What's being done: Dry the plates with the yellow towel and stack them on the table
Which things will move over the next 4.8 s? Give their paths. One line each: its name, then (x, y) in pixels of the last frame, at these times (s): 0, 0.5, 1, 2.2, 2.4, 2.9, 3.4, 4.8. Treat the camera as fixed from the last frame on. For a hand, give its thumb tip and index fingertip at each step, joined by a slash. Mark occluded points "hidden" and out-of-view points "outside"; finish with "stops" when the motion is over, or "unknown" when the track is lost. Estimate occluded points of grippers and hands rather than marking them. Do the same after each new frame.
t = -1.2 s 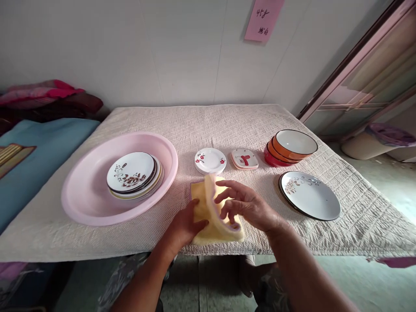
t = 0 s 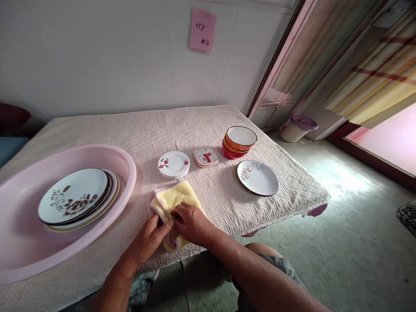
yellow towel: (178, 208) (175, 213) (195, 205) (200, 205) (201, 204) (200, 205) (203, 202) (192, 205)
white plate with dark brown flowers: (73, 195) (73, 195) (73, 195) (81, 194) (79, 194) (73, 194) (56, 191) (168, 206)
left hand: (176, 220)/(177, 218) (166, 211)/(166, 206) (149, 215)/(153, 200) (56, 205)/(57, 207) (54, 206)/(55, 208) (51, 206)/(46, 212) (17, 200)/(20, 199) (169, 196)/(175, 196)
right hand: (176, 222)/(175, 222) (165, 250)/(162, 215) (199, 204)/(197, 193) (208, 197)/(202, 195) (208, 198)/(202, 196) (207, 198)/(201, 196) (209, 195)/(203, 192) (193, 229)/(184, 216)

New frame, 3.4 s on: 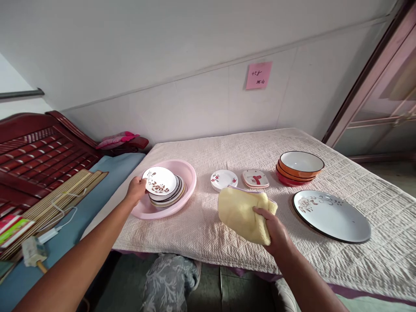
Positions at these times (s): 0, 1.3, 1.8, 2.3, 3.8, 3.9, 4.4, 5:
yellow towel: (246, 214) (235, 213) (231, 208) (234, 204) (243, 200) (248, 199) (269, 203) (258, 207)
white plate with dark brown flowers: (159, 180) (215, 211) hidden hidden (221, 196) (229, 200) (237, 206) (240, 215)
left hand: (148, 181)/(149, 180) (217, 202)/(222, 203) unknown
right hand: (252, 208)/(247, 206) (234, 233)/(227, 219) (229, 225)/(222, 212) (233, 223)/(228, 209) (246, 219)/(239, 213) (252, 217)/(244, 208) (265, 206)/(264, 205) (260, 212)/(256, 199)

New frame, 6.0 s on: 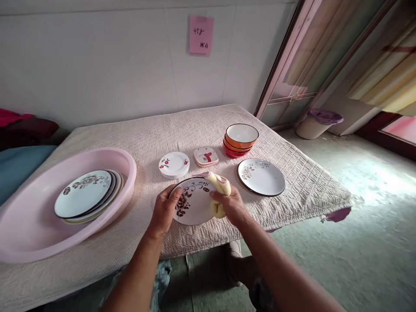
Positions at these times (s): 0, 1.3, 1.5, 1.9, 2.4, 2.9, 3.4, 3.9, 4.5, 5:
yellow towel: (220, 192) (206, 206) (224, 193) (221, 186) (230, 185) (215, 187) (201, 188) (215, 188) (218, 179) (223, 175)
white plate with dark brown flowers: (193, 201) (188, 182) (198, 182) (192, 191) (202, 180) (185, 193) (172, 185) (189, 180) (188, 180) (194, 176)
left hand: (181, 187)/(185, 182) (169, 185)/(172, 177) (175, 185)/(178, 176) (169, 181)/(176, 178) (167, 182)/(176, 179) (162, 186)/(168, 181) (153, 188)/(160, 180) (170, 180)/(173, 172) (169, 183)/(169, 177) (170, 178)/(174, 172)
right hand: (214, 190)/(214, 184) (201, 195)/(198, 185) (212, 188)/(212, 178) (210, 190)/(209, 180) (219, 185)/(219, 172) (206, 190)/(204, 183) (192, 190)/(191, 182) (207, 188)/(207, 180) (209, 180)/(210, 174) (214, 178)/(213, 171)

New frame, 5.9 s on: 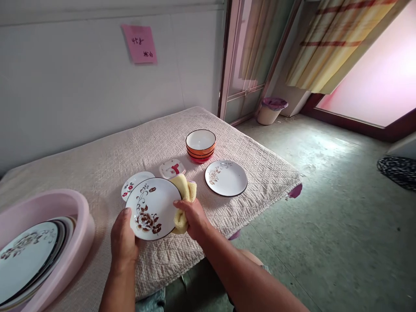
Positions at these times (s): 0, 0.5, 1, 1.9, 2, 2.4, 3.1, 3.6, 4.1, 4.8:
yellow towel: (184, 198) (188, 200) (189, 200) (176, 225) (173, 229) (185, 274) (198, 258) (201, 259) (202, 259) hidden
white plate with dark brown flowers: (153, 209) (161, 196) (159, 201) (157, 191) (155, 188) (172, 182) (210, 185) (216, 183) (221, 180) (227, 177)
left hand: (130, 208)/(135, 201) (140, 210)/(142, 206) unknown
right hand: (177, 202)/(178, 192) (177, 204)/(177, 193) (181, 204)/(181, 191) (168, 217)/(168, 209) (167, 228)/(165, 218) (181, 273)/(182, 266) (201, 255)/(202, 248) stops

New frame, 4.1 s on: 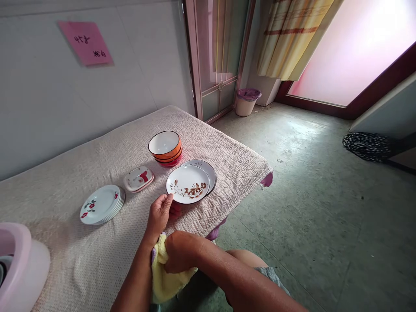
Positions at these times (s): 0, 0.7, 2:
yellow towel: (169, 273) hidden (185, 245)
left hand: (173, 195)/(173, 203) (173, 198)/(173, 204) (174, 197)/(176, 190)

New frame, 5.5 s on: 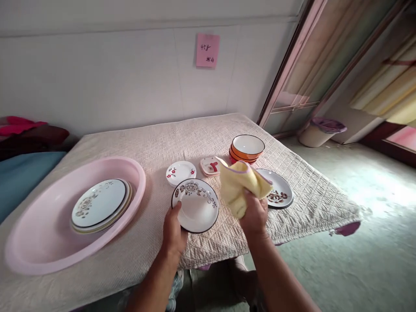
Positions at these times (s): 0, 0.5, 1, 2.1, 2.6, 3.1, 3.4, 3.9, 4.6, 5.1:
yellow towel: (240, 185) (200, 198) (197, 199) (199, 197) (201, 199) (203, 199) (206, 189) (205, 194) (216, 182) (223, 197)
white plate with pale floral pattern: (195, 205) (179, 201) hidden (179, 184) (184, 184) (188, 182) (184, 191) (186, 190) (202, 211) (200, 200)
left hand: (181, 201)/(184, 196) (175, 193)/(183, 193) unknown
right hand: (243, 190)/(245, 179) (207, 223)/(196, 212) (191, 218)/(184, 206) (194, 216)/(187, 210) (198, 217)/(191, 212) (199, 220)/(191, 215) (207, 208)/(200, 198) (204, 217)/(196, 205) (210, 203)/(204, 189) (221, 198)/(218, 202)

